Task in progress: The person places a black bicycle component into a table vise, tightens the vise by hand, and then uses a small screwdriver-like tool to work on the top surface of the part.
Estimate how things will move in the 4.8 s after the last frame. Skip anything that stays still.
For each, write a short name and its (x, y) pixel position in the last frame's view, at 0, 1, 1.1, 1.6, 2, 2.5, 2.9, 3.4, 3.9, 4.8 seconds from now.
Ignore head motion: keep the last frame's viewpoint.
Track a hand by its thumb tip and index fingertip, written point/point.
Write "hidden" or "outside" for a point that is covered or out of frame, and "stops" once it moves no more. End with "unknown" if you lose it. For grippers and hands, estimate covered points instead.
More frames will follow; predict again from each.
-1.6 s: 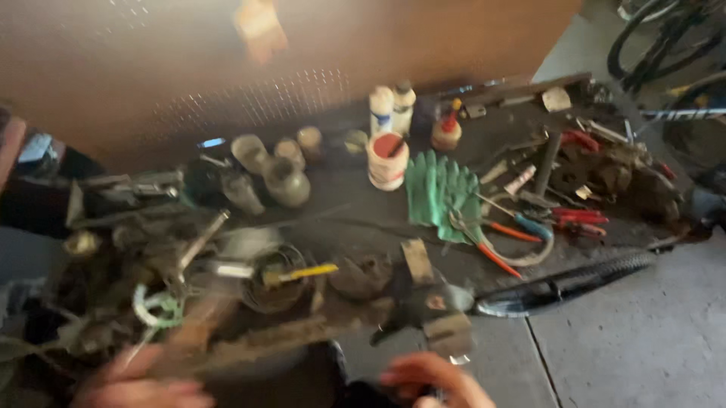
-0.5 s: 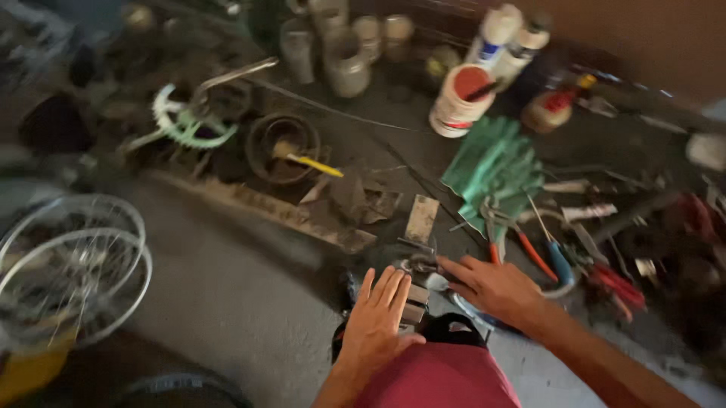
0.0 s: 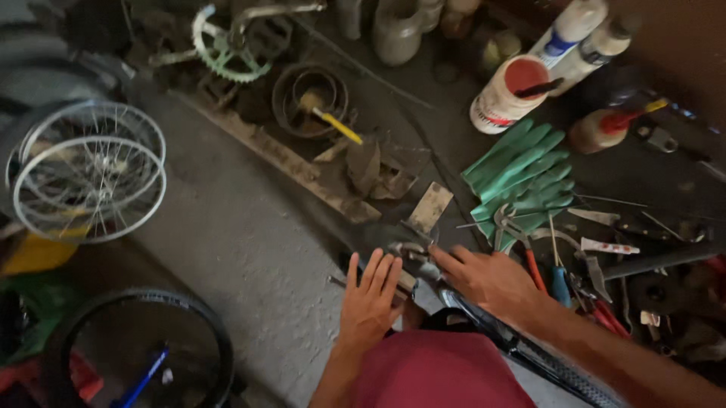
right hand: (442, 279)/(427, 248) (445, 276)/(430, 246) (439, 272)/(423, 243) (446, 274)/(430, 249) (443, 277)/(432, 245) (440, 270)/(425, 240) (438, 270)/(427, 239) (442, 272)/(433, 243) (441, 263)/(425, 237) (458, 263)/(430, 238)

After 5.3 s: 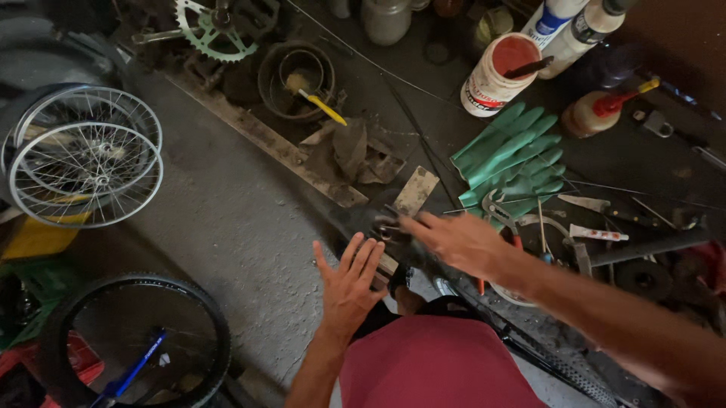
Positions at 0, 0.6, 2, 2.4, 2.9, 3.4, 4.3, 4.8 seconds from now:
small metal roller tool: (392, 228) (405, 234) (392, 243) (389, 233) (385, 230) (390, 229) (395, 227) (397, 230)
left hand: (389, 277)/(382, 244) (383, 276)/(380, 242) (361, 286)/(371, 242) stops
right hand: (436, 239)/(405, 217) (439, 253)/(413, 225) (383, 274)/(399, 252) (384, 264)/(395, 253) (385, 267)/(392, 249) (385, 267)/(391, 249) (392, 263)/(396, 248) (405, 280)/(407, 232)

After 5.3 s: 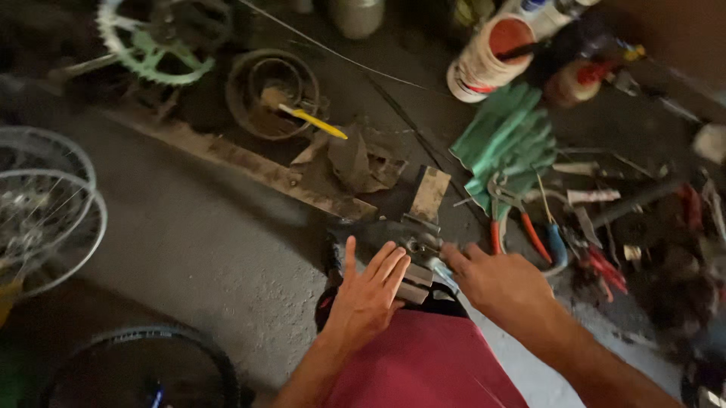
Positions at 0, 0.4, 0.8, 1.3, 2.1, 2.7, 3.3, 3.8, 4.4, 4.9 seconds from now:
small metal roller tool: (432, 249) (430, 233) (421, 231) (430, 229) (414, 230) (415, 227) (433, 234) (432, 235) stops
left hand: (406, 299)/(408, 255) (433, 300)/(419, 250) (421, 285)/(417, 248) (419, 285)/(419, 247) (421, 283)/(420, 248) stops
right hand: (459, 269)/(450, 243) (463, 250)/(438, 227) (457, 233)/(427, 222) (464, 222)/(435, 218) (448, 224)/(418, 223) (453, 218)/(423, 216) (465, 244)/(442, 227) (461, 251)/(439, 227) stops

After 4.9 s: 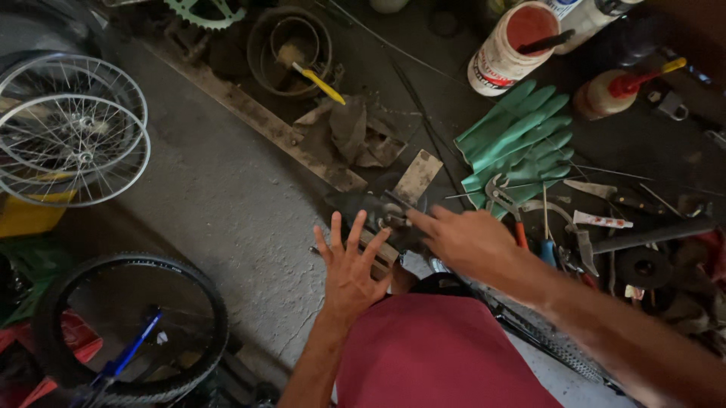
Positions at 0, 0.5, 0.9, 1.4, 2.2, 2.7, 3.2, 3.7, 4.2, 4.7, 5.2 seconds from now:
left hand: (389, 264)/(390, 229) (391, 264)/(390, 230) (390, 265)/(390, 231) (390, 264)/(389, 231) (391, 264)/(384, 231) (391, 265)/(377, 231) (388, 265)/(377, 231) (385, 263)/(376, 231) (384, 265)/(376, 232) (387, 269)/(374, 232) (384, 285)/(373, 230)
right hand: (426, 243)/(409, 214) (432, 249)/(415, 220) (426, 243)/(410, 217) (429, 243)/(411, 217) (431, 245)/(411, 221) (428, 239)/(406, 220) (428, 241)/(405, 219) (420, 238)/(400, 216) (416, 246)/(399, 219) (421, 260)/(404, 226) (407, 253)/(403, 230)

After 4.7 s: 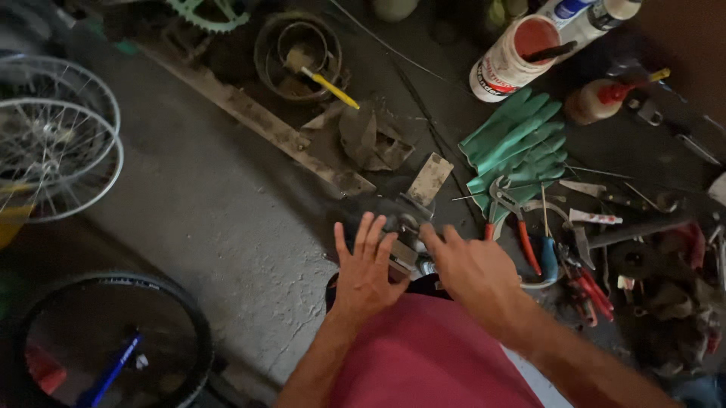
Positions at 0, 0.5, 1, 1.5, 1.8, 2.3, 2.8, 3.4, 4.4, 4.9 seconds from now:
small metal roller tool: (415, 230) (412, 225) (411, 225) (409, 222) (411, 223) (411, 225) (418, 220) (418, 207) (419, 211) (416, 217)
left hand: (407, 269)/(395, 233) (407, 285)/(394, 231) (408, 280)/(392, 231) (409, 278)/(393, 230) (409, 279)/(393, 232) (408, 281)/(393, 231) (407, 283)/(395, 231) (284, 335)/(275, 342) (312, 373)/(294, 382) (316, 374)/(298, 382)
right hand: (445, 258)/(426, 226) (432, 252)/(425, 230) (424, 252)/(422, 233) (422, 249)/(423, 230) (422, 249)/(422, 235) (429, 250)/(422, 223) (443, 243)/(425, 213) (451, 202)/(418, 194) (462, 200)/(421, 199) (470, 212)/(424, 207)

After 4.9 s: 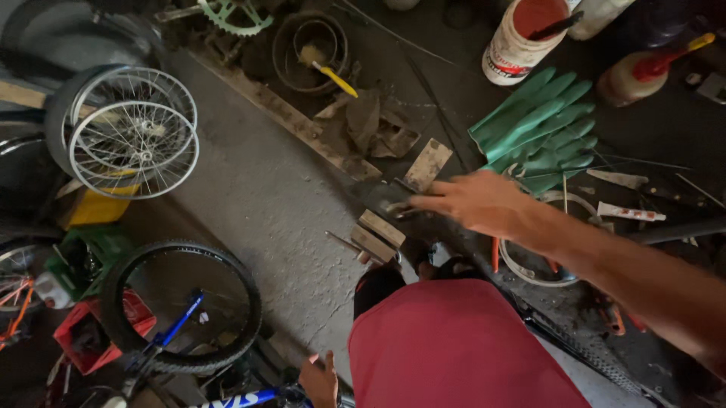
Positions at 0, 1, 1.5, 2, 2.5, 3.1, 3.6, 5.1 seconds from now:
right hand: (460, 206)/(413, 199) (445, 211)/(419, 197) (439, 206)/(410, 192) (444, 213)/(422, 196) (449, 225)/(422, 197) (437, 225)/(408, 202) (440, 229)/(409, 204) (437, 221)/(413, 197)

